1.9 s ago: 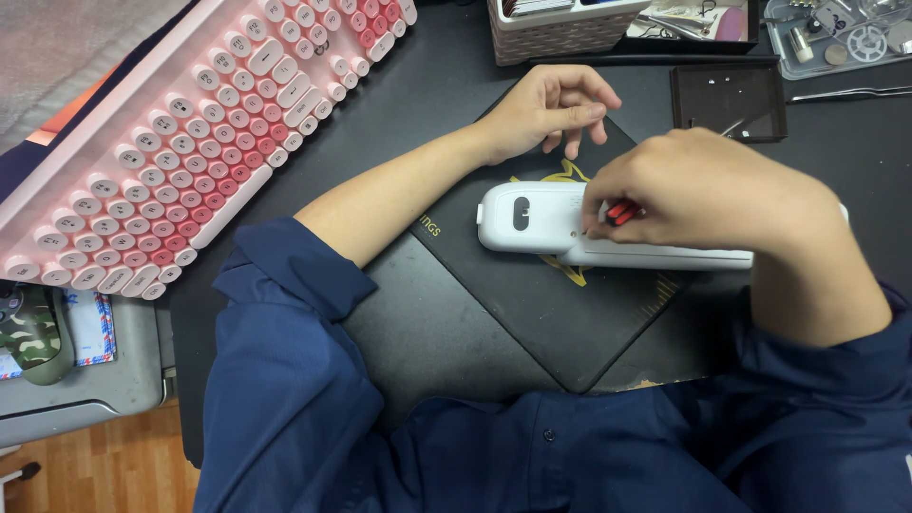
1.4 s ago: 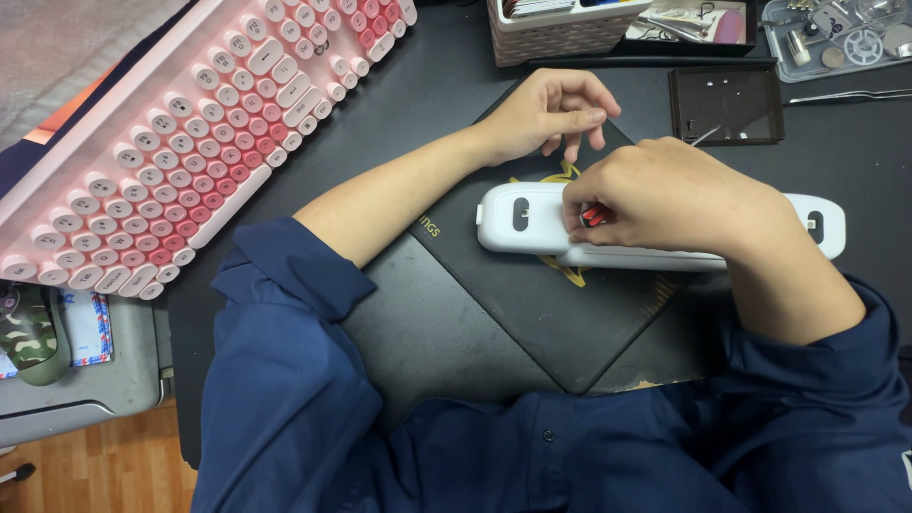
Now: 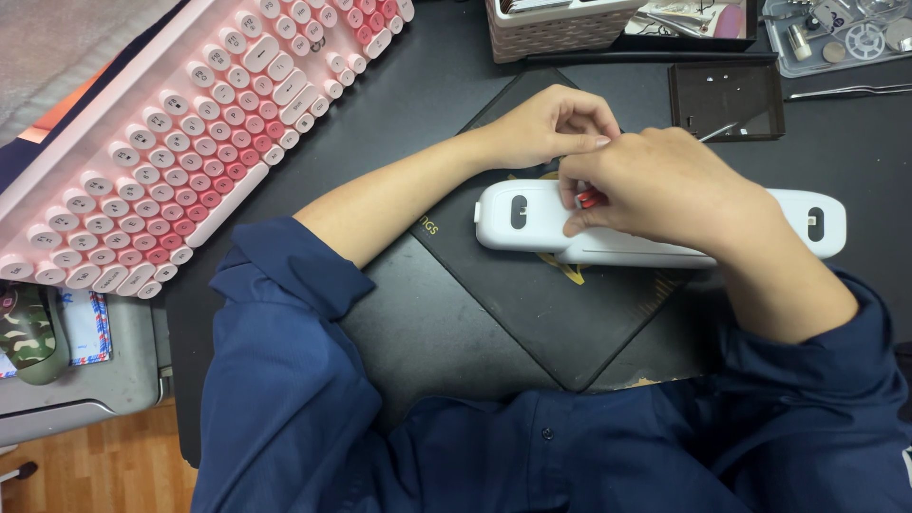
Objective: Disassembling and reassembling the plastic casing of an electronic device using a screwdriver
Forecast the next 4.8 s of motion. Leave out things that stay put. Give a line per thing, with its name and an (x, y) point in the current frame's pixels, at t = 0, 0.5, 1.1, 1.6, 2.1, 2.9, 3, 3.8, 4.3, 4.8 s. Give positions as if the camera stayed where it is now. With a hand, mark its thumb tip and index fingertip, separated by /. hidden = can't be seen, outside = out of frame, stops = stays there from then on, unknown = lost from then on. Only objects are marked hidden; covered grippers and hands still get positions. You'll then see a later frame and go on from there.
white plastic electronic device: (660, 235) (622, 237) (604, 233) stops
red-handled screwdriver: (590, 198) (552, 211) (608, 148) (577, 187) (562, 208) (552, 232) (555, 230) (553, 226) (550, 230) (560, 227)
left hand: (611, 145)/(616, 148) (608, 153)/(614, 151) (583, 187)/(573, 174) (576, 202)/(576, 202) (569, 203)/(581, 196) (591, 224)/(629, 198) (589, 223)/(628, 197) (580, 229)/(623, 192) (590, 225)/(627, 197) (592, 226)/(632, 194)
right hand: (573, 236)/(584, 212) (532, 235)/(538, 215) (613, 161)/(587, 129) (584, 216)/(589, 158) (571, 230)/(563, 181) (542, 261)/(553, 213) (544, 246)/(550, 207) (524, 251)/(562, 203) (538, 244)/(567, 207) (527, 245)/(579, 209)

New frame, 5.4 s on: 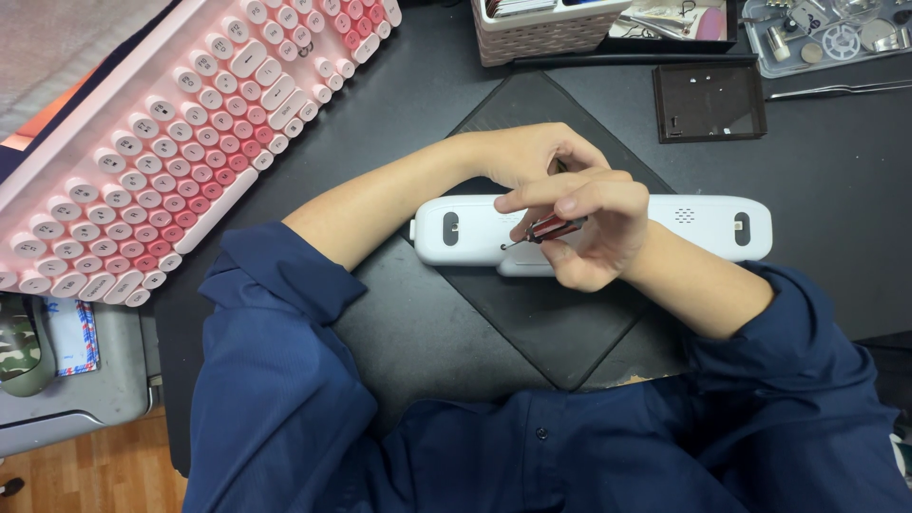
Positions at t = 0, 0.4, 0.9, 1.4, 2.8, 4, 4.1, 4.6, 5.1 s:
right hand: (539, 245)/(565, 211) (523, 236)/(556, 205) (514, 242)/(560, 207) (514, 243)/(564, 204) (517, 239)/(570, 203) (521, 239)/(572, 206) (520, 240)/(573, 205) (534, 239)/(563, 201) (518, 238)/(565, 204)

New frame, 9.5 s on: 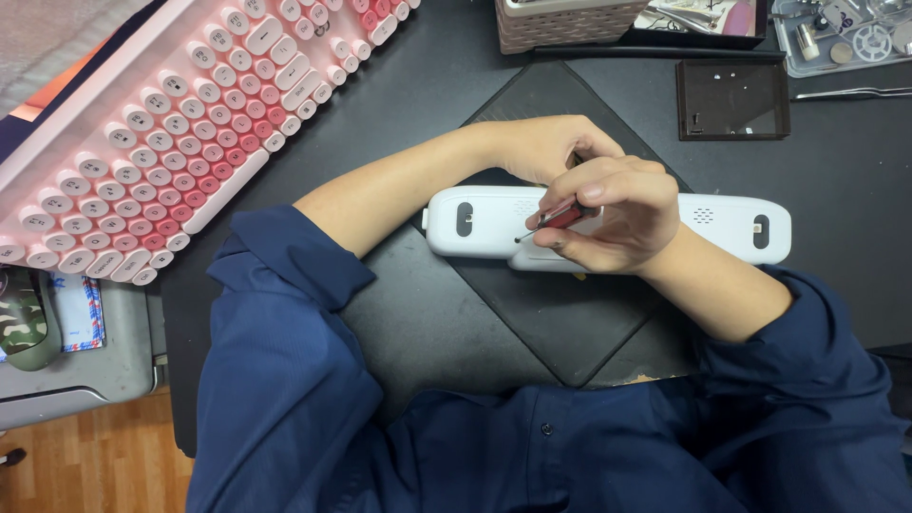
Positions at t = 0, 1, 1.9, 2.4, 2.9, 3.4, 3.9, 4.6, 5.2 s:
white plastic electronic device: (608, 229) (605, 230) (605, 231) (604, 229) (594, 219) (594, 216) (593, 214) (589, 213) (581, 201)
red-handled screwdriver: (560, 215) (554, 219) (556, 220) (557, 214) (545, 210) (643, 111) (692, 95) (729, 83) (721, 99)
tiny dark screw: (517, 239) (509, 243) (512, 243) (513, 239) (487, 203) stops
left hand: (599, 217)/(635, 190) (596, 220)/(621, 197) (595, 222)/(631, 196) (596, 219)/(633, 193) (585, 203)/(601, 196) (616, 177)/(595, 175) (623, 180)/(588, 188) (624, 176)/(562, 183) (609, 150)/(560, 164)
right hand: (538, 238)/(589, 199) (534, 235)/(568, 197) (530, 231)/(567, 191) (527, 228)/(569, 185) (520, 229)/(560, 189) (625, 123)/(714, 56) outside (696, 120)/(700, 116) (671, 77)/(665, 88)

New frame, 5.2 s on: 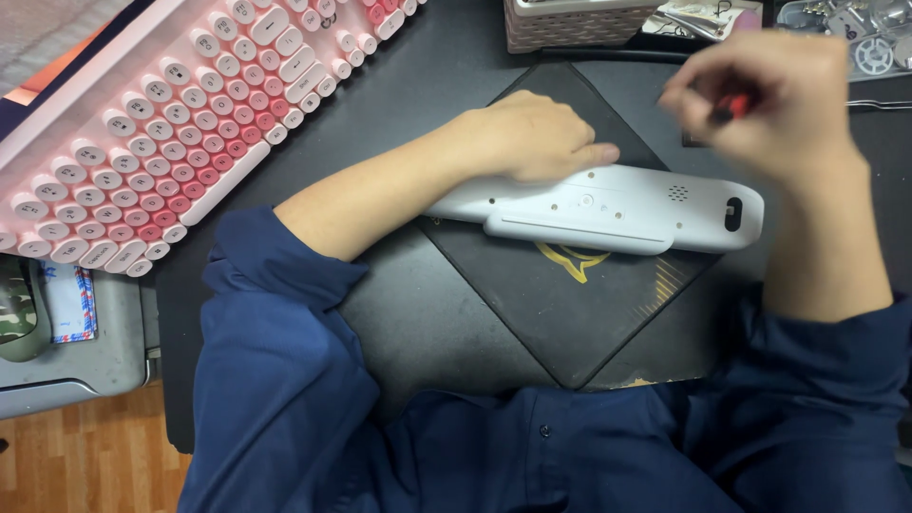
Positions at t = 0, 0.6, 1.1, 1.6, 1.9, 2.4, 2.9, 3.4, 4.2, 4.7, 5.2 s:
red-handled screwdriver: (732, 107) (603, 219) (600, 217) (601, 222) (598, 206) (688, 153) (643, 165) (638, 151) (631, 150) (634, 158) (626, 157)
left hand: (619, 153)/(566, 166) (594, 139)/(557, 164) (594, 142)/(558, 165) (590, 142)/(560, 167) (593, 141)/(560, 164) (595, 138)/(561, 164) (591, 139)/(560, 168) (588, 140)/(569, 174) (589, 138)/(558, 173) (591, 139)/(554, 167) (584, 142)/(560, 181)
right hand: (682, 83)/(677, 94) (582, 193)/(570, 207) (583, 199)/(582, 213) (561, 203)/(592, 210) (591, 211)/(568, 198) (696, 172)/(712, 125) (646, 188)/(653, 135) (647, 169)/(646, 111) (627, 160)/(675, 95) (595, 178)/(680, 121) (611, 177)/(670, 118)

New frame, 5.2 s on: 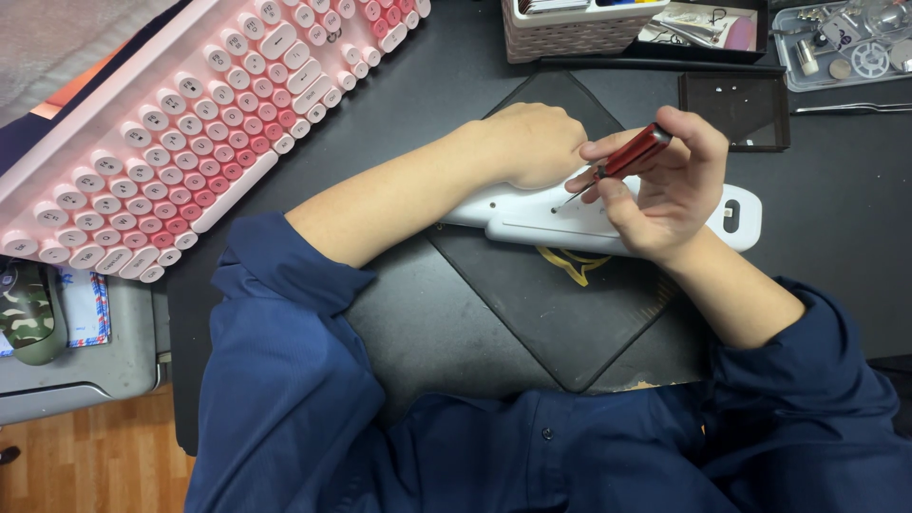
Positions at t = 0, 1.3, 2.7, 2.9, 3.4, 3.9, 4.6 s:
left hand: (581, 147)/(559, 186) (592, 147)/(559, 176) (595, 149)/(556, 179) (594, 148)/(556, 177) (595, 142)/(559, 176) (591, 142)/(558, 175) (601, 142)/(560, 177)
right hand: (606, 181)/(660, 123) (594, 187)/(665, 140) (604, 186)/(667, 136) (598, 185)/(665, 130) (593, 182)/(675, 131) (591, 184)/(684, 147) (588, 187)/(659, 142)

